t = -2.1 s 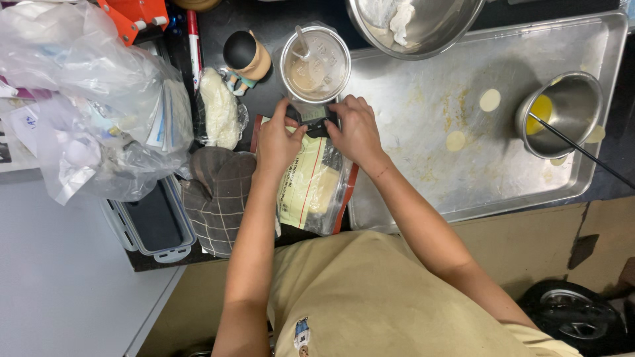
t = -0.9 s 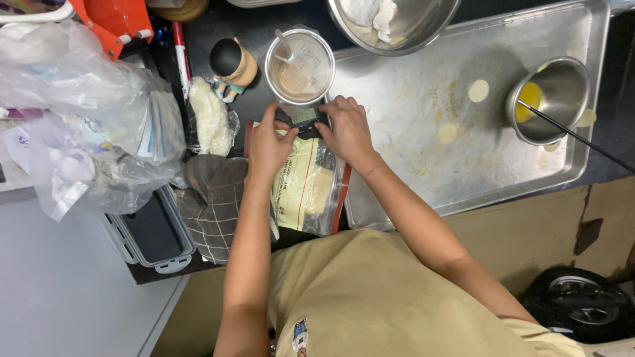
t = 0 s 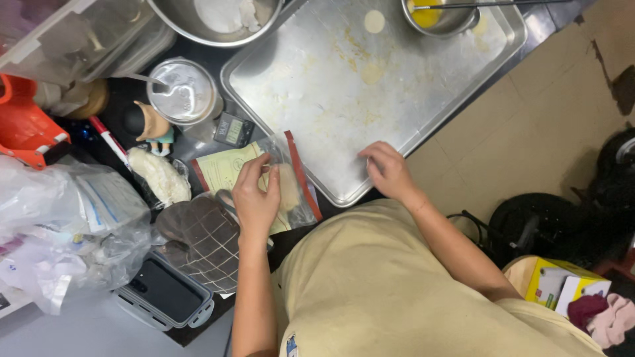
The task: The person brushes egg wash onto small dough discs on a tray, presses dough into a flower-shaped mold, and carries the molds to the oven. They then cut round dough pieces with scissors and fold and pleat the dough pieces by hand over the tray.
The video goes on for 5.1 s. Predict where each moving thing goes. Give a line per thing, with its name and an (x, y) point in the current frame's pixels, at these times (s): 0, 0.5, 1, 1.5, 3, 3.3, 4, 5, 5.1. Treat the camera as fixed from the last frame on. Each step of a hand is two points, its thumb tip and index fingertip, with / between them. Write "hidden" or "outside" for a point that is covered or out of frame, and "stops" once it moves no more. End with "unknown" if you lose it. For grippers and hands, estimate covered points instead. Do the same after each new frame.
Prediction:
zip bag with red seal and yellow label: (260, 183) (260, 183) (260, 183) (260, 183) (264, 181) (263, 179) (264, 181) (266, 162) (268, 161)
square dough sheet with circle cuts: hidden hidden hidden hidden hidden hidden (273, 182) (330, 121) (343, 119)
small dough disc: (372, 72) (361, 82) (351, 92) (359, 83) (304, 170) (290, 188) hidden hidden hidden
small dough disc: (480, 27) (480, 27) (465, 42) hidden hidden hidden hidden hidden hidden
left hand: (276, 166)/(268, 153) (345, 97)/(338, 86) (327, 109)/(319, 103) (332, 97)/(328, 94) (298, 174)/(286, 165) (289, 174)/(266, 178) (280, 170)/(256, 175) (313, 156)/(275, 152) (321, 150)/(280, 142)
right hand: (371, 160)/(360, 153) (479, 29)/(480, 21) (436, 66)/(442, 48) (457, 17)/(453, 10) outside unknown

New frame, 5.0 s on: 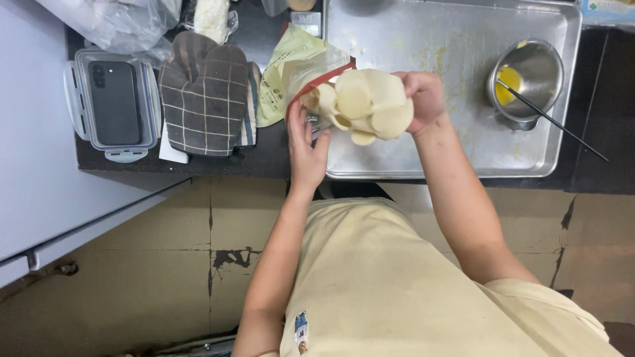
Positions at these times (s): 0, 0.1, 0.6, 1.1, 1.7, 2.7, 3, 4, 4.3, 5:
square dough sheet with circle cuts: (372, 103) (382, 112) (422, 114) (431, 118) (405, 139) (473, 87) stops
ragged dough strip with holes: (342, 104) (347, 111) (400, 110) (383, 97) (381, 113) (394, 130) (396, 121) (396, 113) (392, 103) (399, 90)
layered round dough piece: hidden hidden hidden hidden hidden (397, 124) (396, 121) (388, 120) (379, 116) (383, 113)
left hand: (327, 131)/(302, 100) (338, 130)/(313, 96) (390, 110)/(383, 92) (398, 121)/(399, 100) (358, 106)/(351, 90) (380, 121)/(377, 116) (380, 120)/(377, 111) (401, 117)/(398, 114) (388, 112)/(388, 109) (394, 109)/(392, 106)
right hand: (404, 83)/(372, 85) (428, 88)/(401, 91) (465, 89)/(444, 81) (439, 127)/(450, 100) (393, 136)/(406, 118) (405, 104)/(399, 108) (408, 100)/(400, 104) (403, 107)/(401, 112) (404, 95)/(400, 98) (402, 101)/(400, 101)

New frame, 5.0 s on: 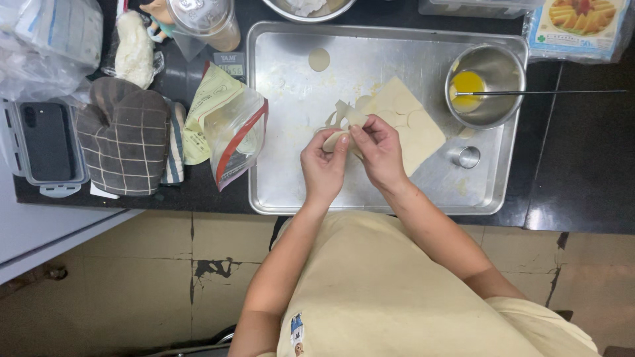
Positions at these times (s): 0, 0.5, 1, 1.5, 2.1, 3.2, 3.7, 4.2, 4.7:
grey-handled scissors: hidden hidden hidden hidden hidden hidden (393, 173) (393, 173) (408, 176)
ragged dough strip with holes: (347, 119) (348, 116) (356, 114) (356, 113) (330, 115) (328, 138) stops
layered round dough piece: (335, 140) (337, 137) (340, 138) (340, 139) (291, 136) (294, 159) (338, 157) (349, 159) (346, 163)
left hand: (345, 137)/(345, 133) (348, 137)/(348, 133) (343, 132)/(350, 128) (344, 134)/(344, 128) (298, 134)/(288, 121) (297, 154)/(294, 147) (342, 155)/(342, 148) (357, 161)/(358, 151) (361, 165)/(358, 153)
right hand: (355, 128)/(353, 128) (357, 132)/(357, 129) (370, 125)/(363, 125) (362, 130)/(363, 131) (328, 125)/(330, 108) unknown

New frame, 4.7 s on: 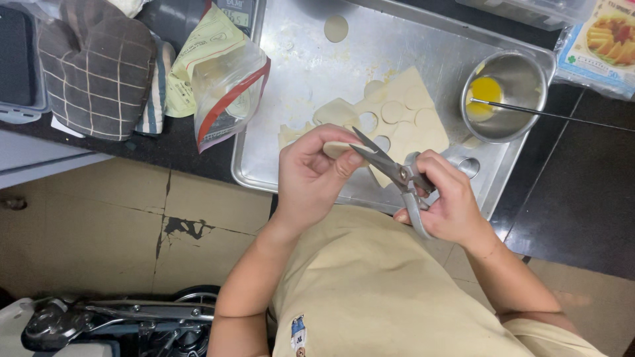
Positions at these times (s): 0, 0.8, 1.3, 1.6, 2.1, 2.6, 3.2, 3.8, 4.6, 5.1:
grey-handled scissors: (403, 176) (422, 180) (421, 175) (422, 182) (429, 186) (432, 186) (425, 174) (429, 188) (433, 195) (430, 195)
layered round dough piece: (342, 150) (343, 155) (351, 157) (354, 164) (352, 168) (345, 176) (349, 162) (354, 175) stops
left hand: (358, 155)/(358, 142) (362, 168)/(357, 153) (358, 162)/(361, 151) (362, 174)/(361, 160) (364, 181)/(357, 166) (356, 186)/(355, 174) (357, 162)/(357, 149) (361, 184)/(356, 171) (361, 190)/(363, 175) (359, 192)/(362, 175)
right hand: (389, 220)/(411, 178) (420, 219)/(437, 180) (420, 221)/(434, 174) (422, 228)/(436, 178) (438, 226)/(455, 183) (449, 221)/(464, 184) (422, 214)/(437, 178) (433, 226)/(452, 182) (439, 228)/(456, 185) (435, 232)/(451, 190)

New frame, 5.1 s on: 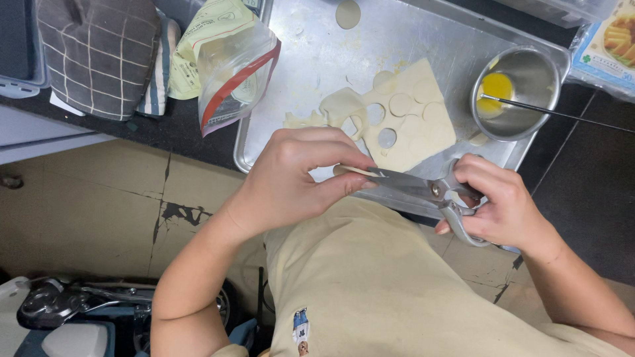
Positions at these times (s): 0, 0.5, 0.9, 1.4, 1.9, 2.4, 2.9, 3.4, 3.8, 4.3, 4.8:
grey-handled scissors: (435, 190) (433, 188) (412, 118) stops
layered round dough piece: (358, 171) (351, 172) (354, 124) (391, 140) (391, 150) (398, 153) (398, 155) (400, 158) (403, 157) (399, 154) (399, 151)
left hand: (364, 184)/(369, 167) (362, 183)/(365, 170) (345, 119)/(357, 110) (377, 153)/(377, 142) (386, 170)/(388, 157) (390, 176)/(390, 164) (393, 183)/(392, 170) (396, 188)/(394, 175) (403, 189)/(398, 174) (401, 185)/(399, 173) (401, 182)/(397, 169)
right hand: (435, 228)/(455, 187) (440, 226)/(458, 189) (414, 149)/(432, 135) (393, 158)/(400, 149) (402, 171)/(402, 160) (406, 173)/(409, 164) (412, 181)/(413, 168) (416, 185)/(416, 170) (419, 185)/(420, 168) (418, 182)/(417, 168) (413, 176)/(414, 164)

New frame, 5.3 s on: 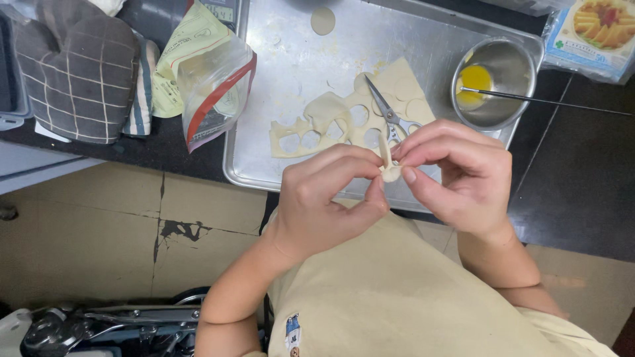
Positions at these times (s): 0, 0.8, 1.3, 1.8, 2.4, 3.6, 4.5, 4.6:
layered round dough piece: (387, 159) (376, 150) (334, 123) (363, 146) (364, 152) (366, 154) (369, 142) (369, 138)
thin round dough wrapper: hidden (386, 141) (339, 74) (331, 55) stops
left hand: (379, 180)/(375, 169) (364, 164)/(360, 159) (332, 138)/(330, 133) (365, 168)/(365, 154) (372, 175)/(371, 164) (376, 181)/(373, 170) (376, 157)/(365, 145) (373, 153)/(366, 144)
right hand: (401, 169)/(403, 162) (398, 130)/(394, 131) (366, 86)/(384, 55) (382, 163)/(382, 152) (385, 171)/(386, 160) (391, 173)/(389, 158) (384, 146)/(384, 139) (384, 146)/(385, 139)

